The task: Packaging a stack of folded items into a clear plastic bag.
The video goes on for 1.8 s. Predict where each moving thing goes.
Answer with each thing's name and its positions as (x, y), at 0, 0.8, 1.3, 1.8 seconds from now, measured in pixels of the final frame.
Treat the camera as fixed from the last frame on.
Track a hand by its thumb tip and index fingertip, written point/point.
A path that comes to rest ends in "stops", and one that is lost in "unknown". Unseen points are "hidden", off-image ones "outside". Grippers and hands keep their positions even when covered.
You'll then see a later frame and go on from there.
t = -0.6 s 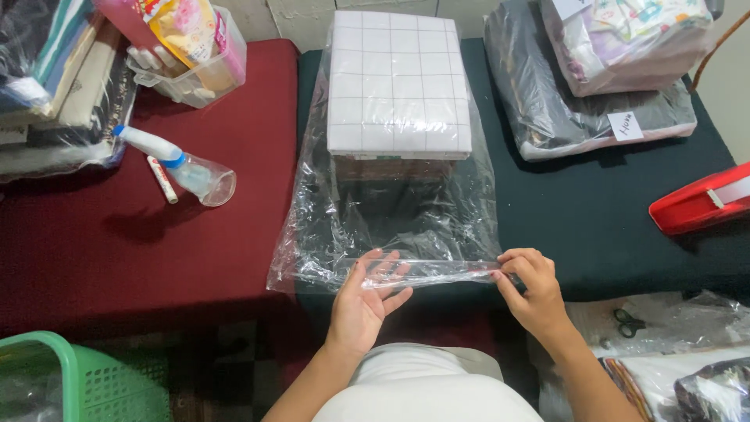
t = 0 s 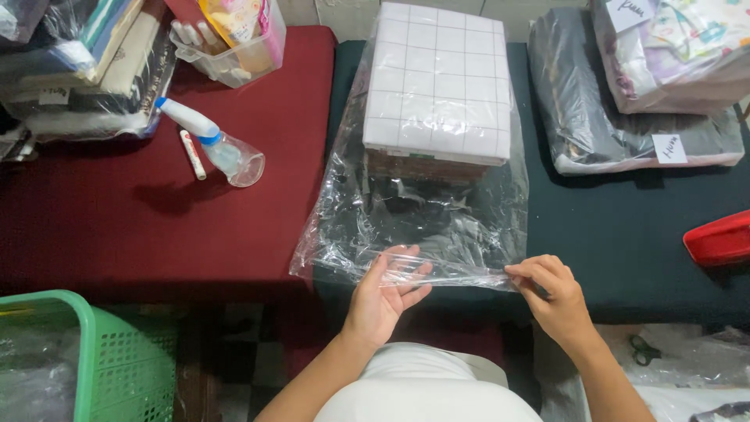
left hand: (380, 256)/(403, 249) (394, 265)/(395, 253) (387, 258)/(387, 254) (387, 260)/(388, 250)
right hand: (520, 282)/(512, 271) (526, 280)/(510, 271) (529, 283)/(520, 271) (495, 279)/(477, 265)

